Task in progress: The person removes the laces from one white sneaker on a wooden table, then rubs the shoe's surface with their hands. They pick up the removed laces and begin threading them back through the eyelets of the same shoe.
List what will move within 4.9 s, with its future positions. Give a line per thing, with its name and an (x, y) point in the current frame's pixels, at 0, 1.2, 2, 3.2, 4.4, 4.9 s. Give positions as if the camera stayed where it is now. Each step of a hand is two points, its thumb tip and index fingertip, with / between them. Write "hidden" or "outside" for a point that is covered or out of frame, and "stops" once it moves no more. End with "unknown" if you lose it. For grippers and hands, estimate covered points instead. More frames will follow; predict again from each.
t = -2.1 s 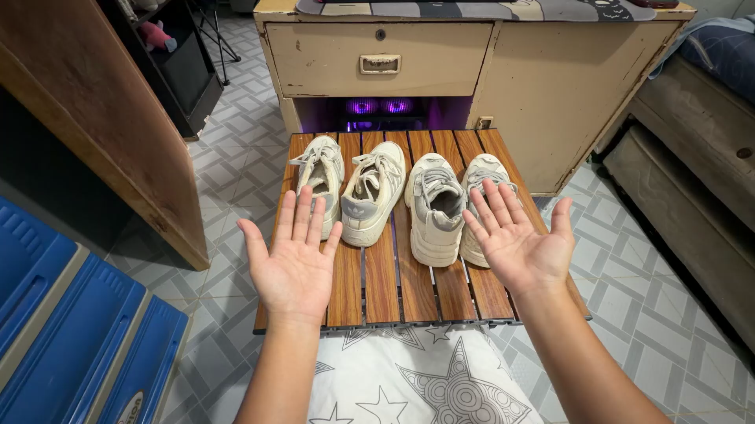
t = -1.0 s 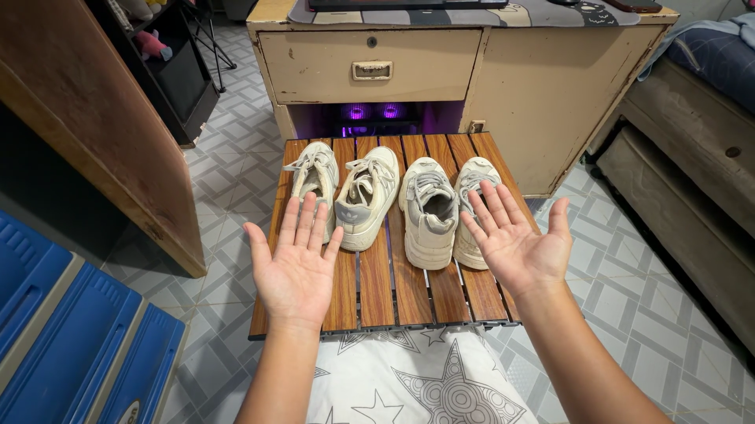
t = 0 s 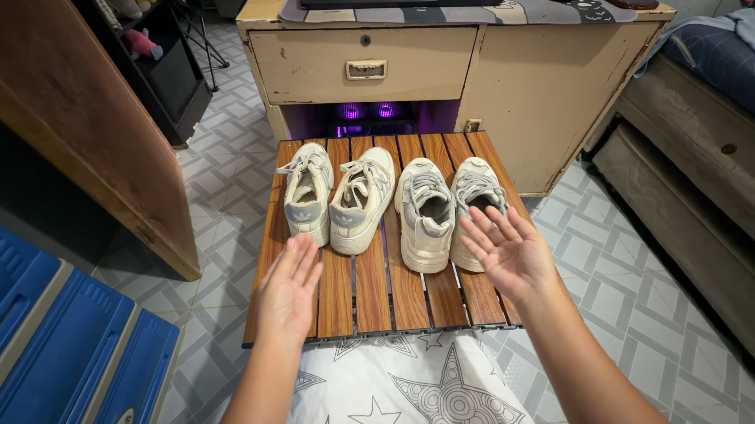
wooden slatted folding table: (395, 234) (396, 234) (389, 238) (388, 221) stops
white sneaker with grey heel tab: (308, 194) (308, 194) (308, 194) (308, 194) (311, 189) (344, 163)
white sneaker with grey heel tab: (361, 200) (361, 200) (361, 200) (361, 200) (361, 200) (392, 171)
chunky white and grey sneaker: (425, 214) (425, 214) (425, 214) (414, 220) (372, 245) (372, 245)
chunky white and grey sneaker: (477, 212) (477, 212) (477, 212) (471, 224) (455, 272) (455, 272)
left hand: (289, 244)/(302, 237) (266, 304)/(248, 284) (255, 312)/(240, 291) (417, 255)/(418, 244) (327, 195)/(306, 184) (377, 195)/(348, 144)
right hand: (512, 212)/(489, 209) (540, 278)/(562, 265) (535, 288)/(559, 274) (472, 256)/(473, 235) (408, 236)/(412, 221) (392, 191)/(391, 144)

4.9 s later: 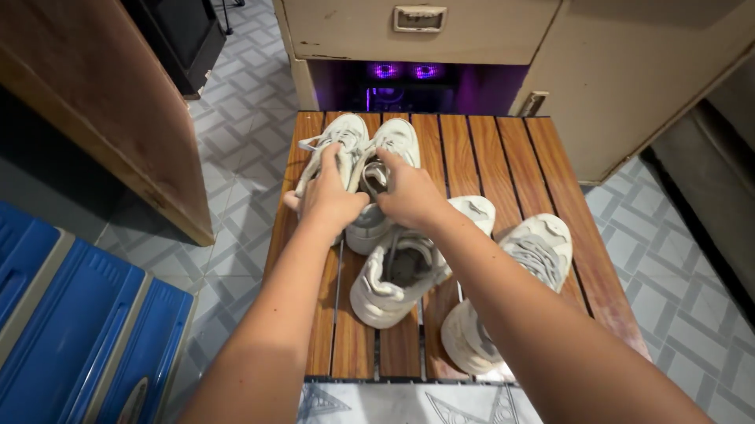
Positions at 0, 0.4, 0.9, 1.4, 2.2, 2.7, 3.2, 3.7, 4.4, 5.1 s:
white sneaker with grey heel tab: (329, 168) (335, 158) (265, 177) stops
white sneaker with grey heel tab: (382, 177) (386, 170) (312, 178) stops
chunky white and grey sneaker: (510, 292) (510, 292) (495, 314) (452, 290) (446, 281) (448, 290) (433, 293) (431, 304) (438, 320) (427, 305)
grey shoelace: (531, 259) (531, 259) (501, 276) (476, 270) (458, 273) (460, 265) (454, 273) (446, 277) (440, 302) (453, 284)
left hand: (366, 201)/(335, 144) (369, 182)/(338, 133) (476, 277)/(465, 276) (401, 218)/(412, 231) (443, 291)/(453, 273) (445, 304)/(435, 255) (385, 278)/(401, 269) (377, 288)/(393, 271) (400, 293)/(409, 297) (392, 278)/(406, 263)
right hand: (382, 197)/(382, 145) (397, 184)/(389, 144) (493, 287)/(491, 265) (532, 259)/(527, 265) (463, 276)/(464, 275) (477, 237)/(473, 227) (475, 246)/(472, 243) (483, 243)/(485, 226) (441, 285)/(440, 275) (468, 268)/(463, 245)

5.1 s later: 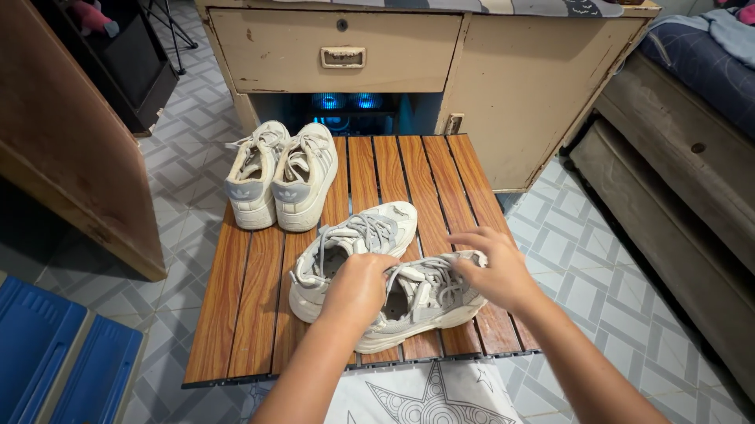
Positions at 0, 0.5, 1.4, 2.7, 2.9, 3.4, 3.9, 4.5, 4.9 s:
grey shoelace: (444, 280) (466, 271) (440, 281) (452, 274) (448, 277) (457, 274) (461, 271) (446, 280) (450, 269)
left hand: (384, 273)/(398, 259) (384, 278)/(394, 264) (403, 250)/(407, 252) (409, 324)/(405, 297) stops
right hand: (459, 263)/(454, 242) (527, 242)/(536, 240) (446, 296)/(460, 293) (492, 296)/(489, 281) (463, 311)/(458, 296) (494, 300)/(493, 282) (505, 291)/(505, 286) (434, 261)/(437, 256) (468, 258)/(478, 265)

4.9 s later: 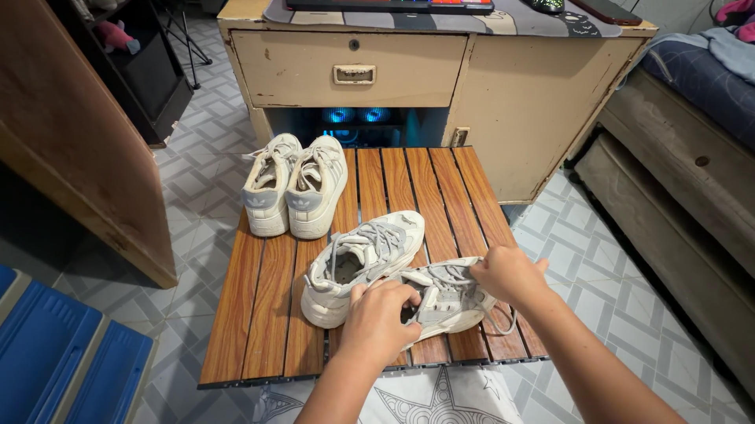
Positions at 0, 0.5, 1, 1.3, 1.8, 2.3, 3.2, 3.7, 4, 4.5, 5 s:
grey shoelace: (457, 280) (454, 280) (443, 287) (465, 278) (474, 282) (463, 285) (454, 284) (458, 280) (457, 280) (464, 281) (475, 275)
left hand: (415, 327)/(415, 309) (415, 331)/(415, 311) (414, 332)/(414, 312) (415, 329)/(415, 311) (414, 329)/(415, 312) (414, 331)/(415, 312) (437, 326)/(422, 286) (424, 337)/(410, 318) stops
right hand: (474, 270)/(484, 277) (464, 260)/(467, 259) (435, 272)/(440, 268) (489, 252)/(498, 257) (489, 266)/(497, 249) (474, 310)/(474, 301) (464, 297)/(473, 302) (478, 275)/(480, 267) (471, 305)/(466, 292) (486, 291)/(483, 276) (517, 282)/(519, 273)

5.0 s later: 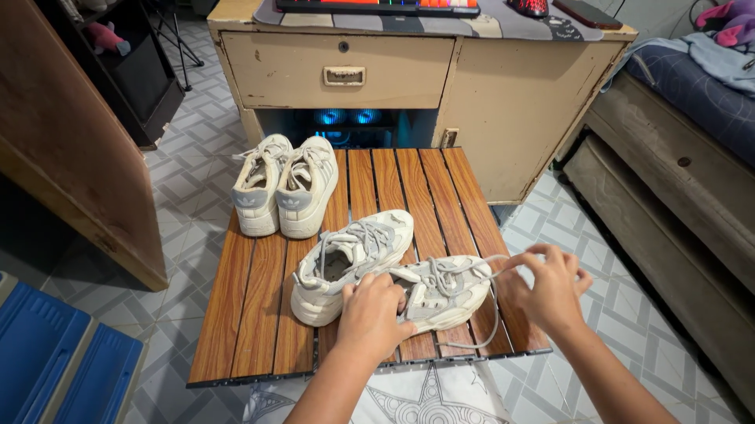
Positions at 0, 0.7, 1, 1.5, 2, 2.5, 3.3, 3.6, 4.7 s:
grey shoelace: (462, 272) (467, 277) (452, 285) (457, 277) (480, 279) (466, 282) (446, 279) (439, 273) (468, 282)
right hand: (503, 277)/(505, 269) (506, 275)/(505, 266) (470, 298)/(466, 292) (470, 275)/(464, 258) (456, 226)/(446, 238) (442, 217)/(438, 170) (466, 267)/(474, 268) (448, 267)/(448, 262) (492, 267)/(500, 254)

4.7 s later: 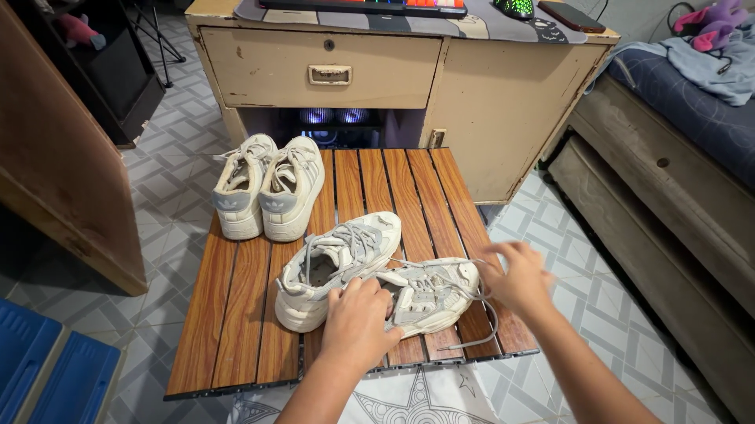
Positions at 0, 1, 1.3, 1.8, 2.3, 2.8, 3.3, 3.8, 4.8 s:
grey shoelace: (454, 283) (425, 283) (425, 284) (426, 282) (434, 274) (424, 279) (428, 281) (443, 282) (433, 282)
right hand: (479, 267)/(486, 254) (434, 296)/(437, 284) (433, 292)/(434, 285) (433, 286)/(437, 287) (437, 267)/(432, 264) (433, 281)/(433, 276) (441, 290)/(437, 281) (411, 236)/(416, 236) (417, 245)/(412, 240)

